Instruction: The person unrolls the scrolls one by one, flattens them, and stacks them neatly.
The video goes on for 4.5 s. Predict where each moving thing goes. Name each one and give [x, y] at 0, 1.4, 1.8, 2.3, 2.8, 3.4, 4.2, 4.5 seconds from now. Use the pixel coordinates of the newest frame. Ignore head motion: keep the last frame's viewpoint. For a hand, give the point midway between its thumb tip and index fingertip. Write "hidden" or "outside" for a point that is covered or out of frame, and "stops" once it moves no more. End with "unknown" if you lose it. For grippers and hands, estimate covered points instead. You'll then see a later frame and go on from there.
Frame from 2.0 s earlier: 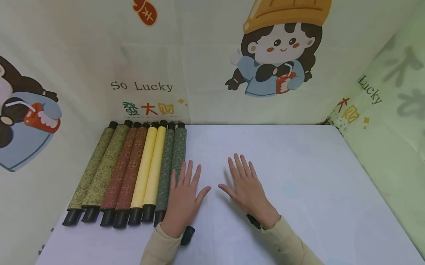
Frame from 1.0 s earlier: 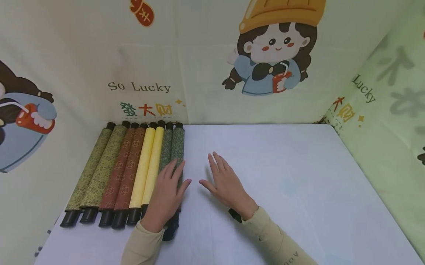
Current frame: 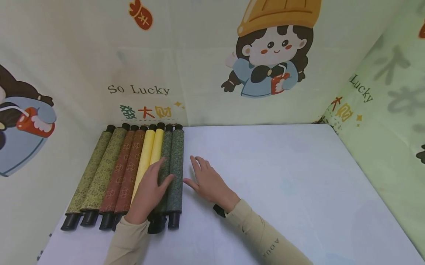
dark green patterned scroll: [169, 173] [169, 173] [171, 171] [172, 170] [175, 168] [178, 170] [181, 168] [184, 167]
left hand: [166, 167] [164, 165] [163, 165] [164, 165] [165, 163] [170, 162] [170, 162] [173, 160]
right hand: [186, 169] [175, 167] [173, 168] [174, 168] [178, 167] [181, 166] [184, 165] [187, 163]

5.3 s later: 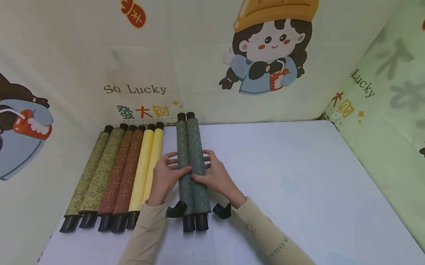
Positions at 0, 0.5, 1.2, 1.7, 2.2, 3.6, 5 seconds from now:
dark green patterned scroll: [191, 168] [198, 170] [207, 172] [212, 172] [214, 172] [216, 170] [216, 175]
left hand: [182, 161] [190, 162] [199, 165] [204, 166] [208, 166] [201, 165] [196, 167]
right hand: [196, 163] [203, 164] [213, 166] [219, 168] [219, 168] [229, 167] [231, 167]

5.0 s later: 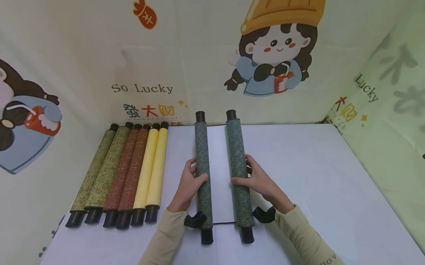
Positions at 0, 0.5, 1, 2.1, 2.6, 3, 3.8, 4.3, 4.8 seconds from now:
left hand: [201, 167] [197, 165] [200, 165] [195, 166] [190, 165] [187, 165] [190, 164] [187, 164] [183, 163]
right hand: [235, 167] [241, 166] [245, 165] [249, 162] [256, 159] [256, 158] [257, 157] [259, 157] [263, 156]

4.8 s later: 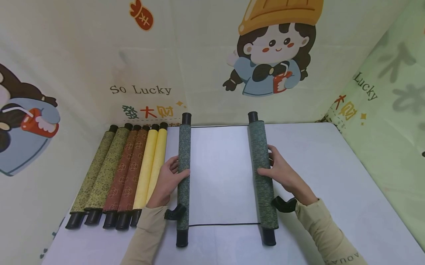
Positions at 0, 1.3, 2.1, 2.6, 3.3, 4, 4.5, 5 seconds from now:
left hand: [182, 164] [181, 163] [178, 162] [175, 164] [170, 160] stops
right hand: [261, 157] [263, 156] [268, 156] [271, 154] [275, 153] [275, 155] [279, 153] [279, 152]

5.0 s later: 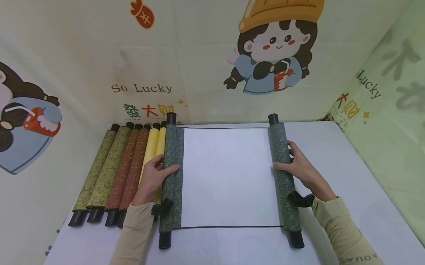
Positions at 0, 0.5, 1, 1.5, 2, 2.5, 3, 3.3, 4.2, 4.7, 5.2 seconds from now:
dark green patterned scroll: [228, 177] [229, 178] [231, 178] [234, 178] [235, 179] [235, 180] [236, 179] [236, 179] [237, 181] stops
right hand: [281, 151] [284, 152] [291, 150] [290, 152] [291, 152] [297, 150] [301, 144] [300, 143] [299, 151] [307, 148] [305, 150]

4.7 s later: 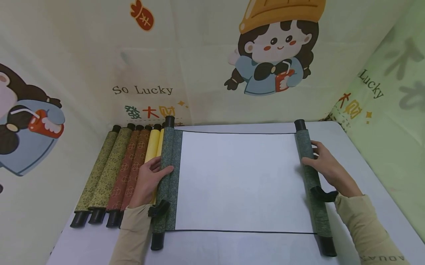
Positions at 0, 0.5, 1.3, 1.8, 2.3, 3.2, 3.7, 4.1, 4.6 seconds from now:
dark green patterned scroll: [240, 182] [240, 182] [243, 183] [244, 183] [245, 184] [245, 185] [246, 185] [250, 184] [257, 180]
right hand: [309, 149] [307, 151] [316, 147] [317, 146] [320, 149] [324, 152] [325, 151] [330, 148] [336, 143]

